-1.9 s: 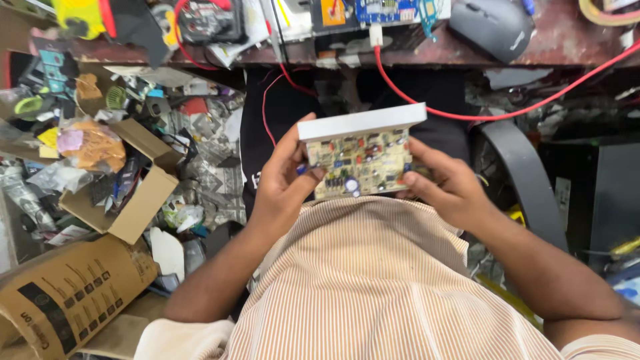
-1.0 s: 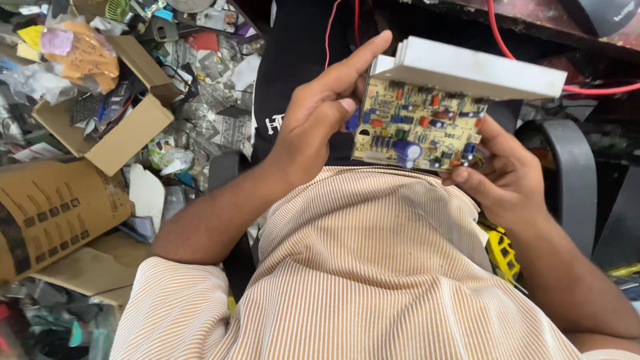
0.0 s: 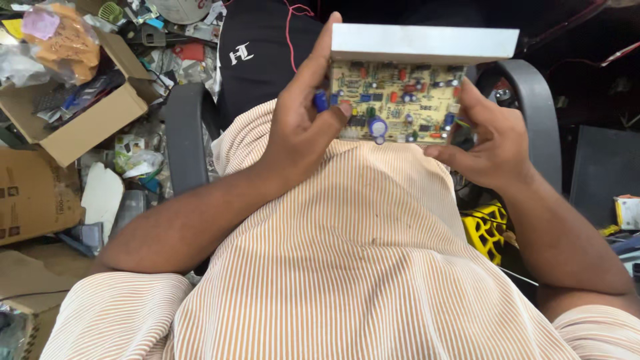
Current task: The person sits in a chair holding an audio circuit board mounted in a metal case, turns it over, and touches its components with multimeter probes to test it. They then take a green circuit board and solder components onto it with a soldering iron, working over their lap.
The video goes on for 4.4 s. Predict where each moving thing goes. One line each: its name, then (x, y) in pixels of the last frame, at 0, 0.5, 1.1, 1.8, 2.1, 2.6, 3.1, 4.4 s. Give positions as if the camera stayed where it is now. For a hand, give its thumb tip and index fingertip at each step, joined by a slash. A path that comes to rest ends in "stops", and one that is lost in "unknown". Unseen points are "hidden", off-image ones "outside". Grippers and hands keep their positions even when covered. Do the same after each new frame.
audio circuit board with metal heatsink: (400, 88) (402, 92) (405, 94) (439, 100) (430, 101) (418, 106) (401, 160) (400, 131)
left hand: (342, 108)/(331, 29) (343, 112)/(329, 28) (327, 105)/(330, 34) (361, 99)/(362, 138) (356, 103)/(359, 137) (339, 105)/(362, 88) (373, 225)/(372, 82) (365, 139)/(362, 104)
right hand: (424, 149)/(450, 73) (422, 161)/(454, 71) (437, 150)/(456, 80) (518, 92)/(493, 129) (516, 90)/(495, 144) (450, 134)/(484, 146) (446, 150)/(472, 155) (405, 189)/(449, 124)

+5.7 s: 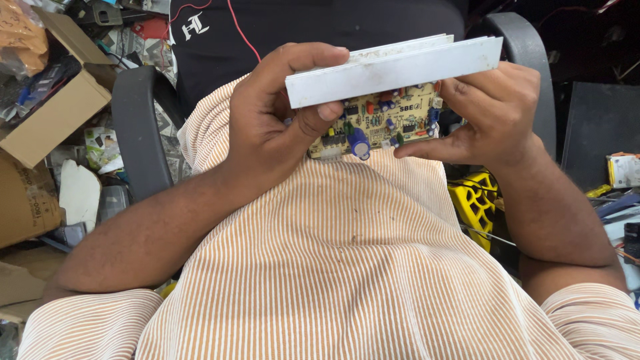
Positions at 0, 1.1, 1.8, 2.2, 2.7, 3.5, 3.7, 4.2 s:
audio circuit board with metal heatsink: (380, 100) (382, 96) (385, 96) (387, 95) (384, 94) (381, 90) (381, 82) (371, 79)
left hand: (338, 111)/(336, 65) (327, 103)/(339, 60) (302, 98)/(345, 64) (310, 95)/(350, 65) (303, 96)/(346, 69) (312, 85)/(346, 66) (315, 87)/(346, 65) (303, 87)/(334, 75)
right hand: (390, 160)/(430, 85) (393, 159)/(440, 93) (400, 152)/(444, 89) (403, 155)/(446, 90) (403, 152)/(444, 84) (404, 140)/(441, 76) (408, 127)/(443, 64) (406, 119)/(423, 50)

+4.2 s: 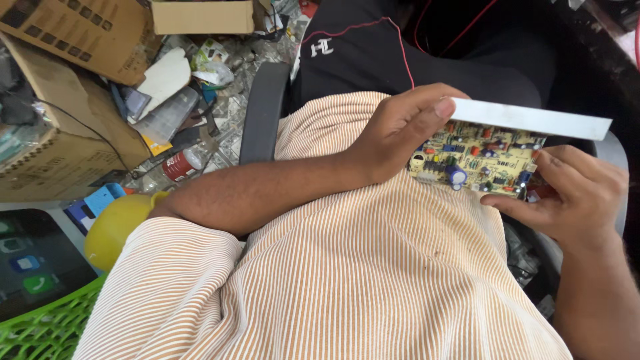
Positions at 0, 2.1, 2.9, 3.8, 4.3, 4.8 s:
audio circuit board with metal heatsink: (485, 146) hidden (181, 40) (313, 45) (293, 13) (291, 4)
left hand: (446, 109)/(466, 120) outside (87, 16)/(129, 35) (246, 17)/(271, 8) outside outside
right hand: (479, 200)/(535, 157) (436, 43)/(438, 14) (389, 42)/(392, 26) outside outside outside

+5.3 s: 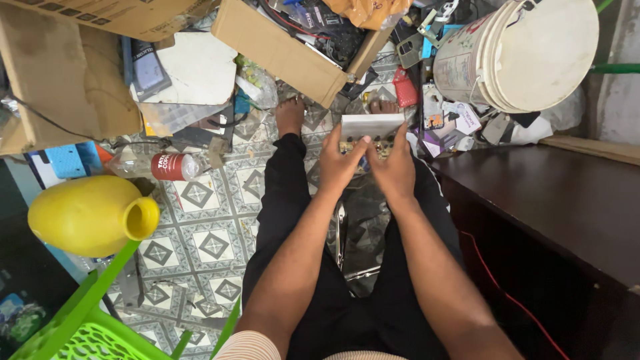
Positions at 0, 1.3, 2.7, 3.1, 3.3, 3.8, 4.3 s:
audio circuit board with metal heatsink: (371, 134) (369, 120) (339, 21) stops
beige notched circuit board with screw terminals: hidden hidden hidden hidden outside (371, 246) outside
left hand: (373, 131)/(347, 110) (345, 87)/(334, 83) (374, 148)/(358, 138) (386, 131)/(367, 114) (385, 110)/(379, 105) (253, 266)/(334, 180) outside
right hand: (359, 131)/(408, 102) (366, 92)/(374, 84) unknown

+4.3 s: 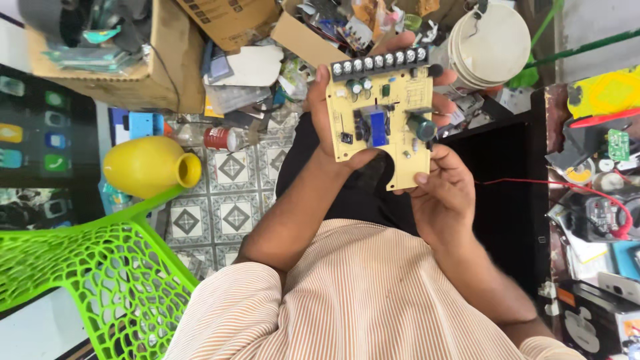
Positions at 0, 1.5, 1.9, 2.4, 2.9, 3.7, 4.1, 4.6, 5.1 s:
beige notched circuit board with screw terminals: (382, 115) (442, 171) (440, 181) (443, 188) (444, 188) (409, 216) (400, 214) (486, 290) (486, 325)
left hand: (312, 70)/(406, 44) (242, 274)/(217, 272) (225, 298)/(200, 295) (253, 273)/(220, 252) (381, 204)/(400, 189) (364, 166)/(449, 205) (367, 168)/(438, 202) (485, 262)/(512, 278) (494, 258)/(524, 340)
right hand: (420, 173)/(416, 149) (463, 205)/(448, 198) (458, 212)/(443, 205) (458, 225)/(442, 214) (452, 234)/(437, 216) (421, 266)/(404, 240) (413, 264)/(400, 256) outside outside

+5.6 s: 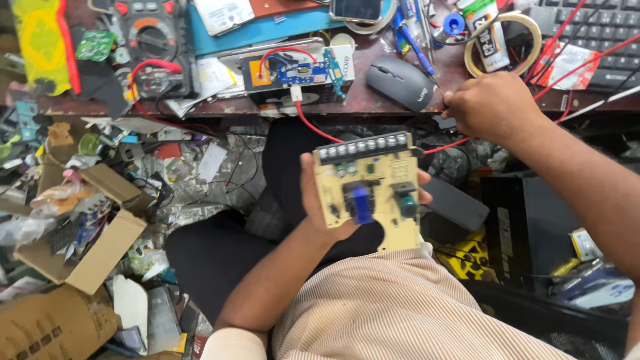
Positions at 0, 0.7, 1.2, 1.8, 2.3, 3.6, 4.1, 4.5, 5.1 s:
beige notched circuit board with screw terminals: (370, 188) (335, 237) (342, 246) (328, 255) (333, 248) (302, 268) stops
red and black multimeter probe leads: (138, 105) (138, 105) (138, 105) (138, 105) (138, 105) (138, 105) (147, 95) (189, 104) (188, 170)
left hand: (298, 150)/(404, 151) (288, 175)/(365, 179) (362, 197)/(371, 228) (350, 185)/(345, 181) unknown
right hand: (451, 113)/(458, 108) (452, 96)/(456, 93) (464, 95)/(472, 96) (345, 218)/(336, 183) (345, 219)/(332, 185) (200, 105)/(182, 36) (244, 168)/(237, 120) (301, 217)/(311, 198) (259, 206)/(250, 161)

